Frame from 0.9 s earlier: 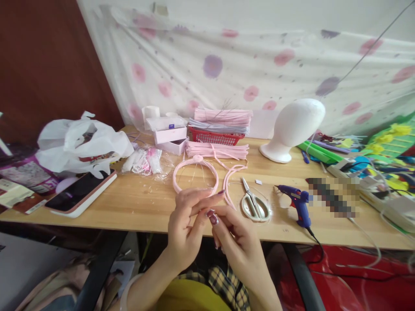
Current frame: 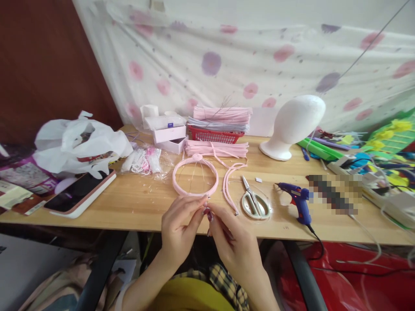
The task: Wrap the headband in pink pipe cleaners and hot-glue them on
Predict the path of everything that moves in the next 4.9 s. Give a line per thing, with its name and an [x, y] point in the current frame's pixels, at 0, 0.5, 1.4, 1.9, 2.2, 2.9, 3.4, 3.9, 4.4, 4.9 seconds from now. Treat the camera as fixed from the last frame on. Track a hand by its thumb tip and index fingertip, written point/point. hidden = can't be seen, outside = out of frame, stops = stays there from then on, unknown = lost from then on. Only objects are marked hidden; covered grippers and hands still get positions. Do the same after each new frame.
pink pipe cleaner: [207, 208] [205, 213] [202, 221] [197, 250] [197, 249] [198, 244] [197, 238] [195, 235] [208, 221] [219, 207]
left hand: [202, 209]/[209, 199] [202, 212]/[206, 210] [198, 215]/[199, 217] [194, 252]/[189, 249] [199, 250]/[188, 247] [193, 232]/[194, 248] [198, 221]/[194, 238] [179, 203]/[172, 233] [174, 199]/[171, 202] [180, 198]/[184, 203]
right hand: [214, 218]/[202, 206] [215, 222]/[199, 211] [211, 222]/[197, 221] [207, 242]/[195, 257] [209, 239]/[196, 251] [205, 242]/[200, 252] [203, 241]/[200, 251] [199, 239]/[197, 245] [212, 226]/[209, 230] [190, 218]/[198, 203]

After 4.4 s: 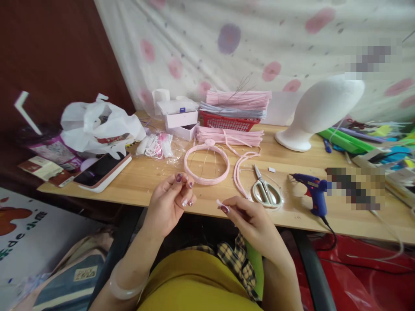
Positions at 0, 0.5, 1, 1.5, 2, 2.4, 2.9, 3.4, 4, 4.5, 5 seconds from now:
pink pipe cleaner: [220, 204] [233, 190] [226, 209] [230, 214] [232, 226] [234, 230] [229, 242] [230, 196] [225, 205] [224, 206] [218, 201]
left hand: [190, 179]/[186, 183] [195, 180]/[198, 185] [210, 187]/[215, 189] [172, 174]/[178, 161] [230, 186]/[238, 175] [197, 160]/[199, 189] [256, 196]/[260, 200] [221, 197]/[228, 190] [221, 198]/[229, 197] [218, 200]/[224, 205] [206, 192]/[207, 198]
right hand: [225, 208]/[221, 213] [204, 199]/[212, 186] [214, 193]/[214, 190] [255, 178]/[248, 190] [256, 180]/[232, 182] [264, 180]/[226, 184] [261, 196]/[228, 209] [233, 205]/[225, 204] [231, 205]/[215, 200] [229, 206]/[212, 203] [229, 206]/[215, 205]

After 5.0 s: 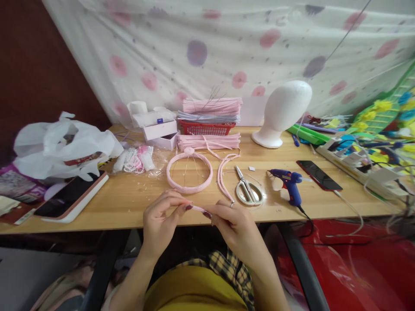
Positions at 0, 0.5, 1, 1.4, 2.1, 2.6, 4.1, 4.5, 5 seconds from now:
pink pipe cleaner: [200, 209] [201, 209] [201, 193] [205, 188] [205, 200] [206, 201] [211, 197] stops
pink wrapped headband ring: [189, 172] [189, 172] [189, 172] [189, 172] [191, 180] [190, 180] [194, 180] stops
left hand: [187, 202]/[189, 208] [193, 201]/[193, 205] [184, 193]/[184, 191] [198, 190]/[197, 185] [193, 200]/[196, 199] [191, 200]/[193, 199] [195, 203]/[195, 200] stops
right hand: [211, 213]/[197, 214] [211, 211]/[200, 213] [211, 195]/[205, 197] [214, 190]/[208, 192] [212, 198]/[207, 200] [212, 200]/[209, 203] [216, 198]/[211, 193] [216, 198]/[211, 193] [217, 199]/[219, 201]

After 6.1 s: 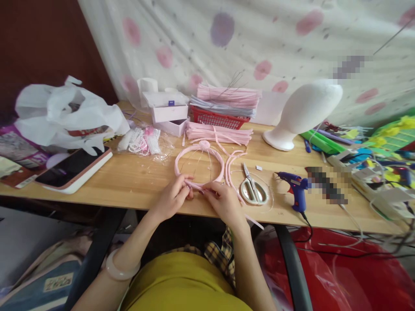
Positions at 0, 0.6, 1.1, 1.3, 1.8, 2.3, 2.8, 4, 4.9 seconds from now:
pink pipe cleaner: [202, 189] [209, 217] [220, 222] [217, 219] [207, 213] [202, 211] [201, 210] [202, 210] [204, 214]
blue hot glue gun: [297, 187] [297, 187] [304, 185] [249, 200] [212, 193] [208, 192] [210, 193] [213, 191] [296, 179]
left hand: [189, 186]/[193, 183] [187, 195]/[186, 196] [191, 198]/[193, 198] [192, 199]/[195, 200] [186, 194]/[192, 177] [185, 195]/[193, 177] [186, 195]/[193, 177] [186, 195]/[192, 177] [186, 200]/[191, 193]
right hand: [205, 191]/[200, 192] [299, 190]/[324, 196] [286, 185]/[286, 185] [236, 200]/[242, 204] [208, 195]/[218, 205] [206, 196]/[216, 206] [206, 196]/[216, 206] [206, 194]/[214, 201] [286, 171]/[288, 180]

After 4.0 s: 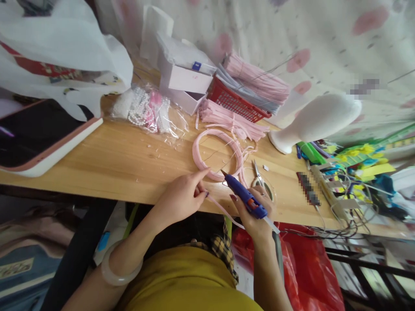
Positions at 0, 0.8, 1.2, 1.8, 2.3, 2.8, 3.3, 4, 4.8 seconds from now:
pink pipe cleaner: [224, 212] [226, 216] [243, 222] [237, 212] [239, 215] [237, 203] [226, 180] stops
blue hot glue gun: [245, 195] [302, 187] [299, 189] stops
left hand: [205, 192]/[212, 172] [209, 200]/[211, 190] [223, 203]/[216, 198] [238, 219]/[232, 211] [245, 221]/[230, 214] [239, 205]/[225, 200] [209, 182]/[208, 170] [210, 179]/[211, 170] [218, 176]/[217, 174]
right hand: [231, 195]/[238, 203] [298, 179]/[295, 186] [283, 203]/[284, 194] [247, 208]/[239, 212] [247, 211]/[237, 213] [242, 202]/[238, 204] [229, 181]/[226, 184] [232, 182]/[229, 182] [238, 183]/[225, 177]

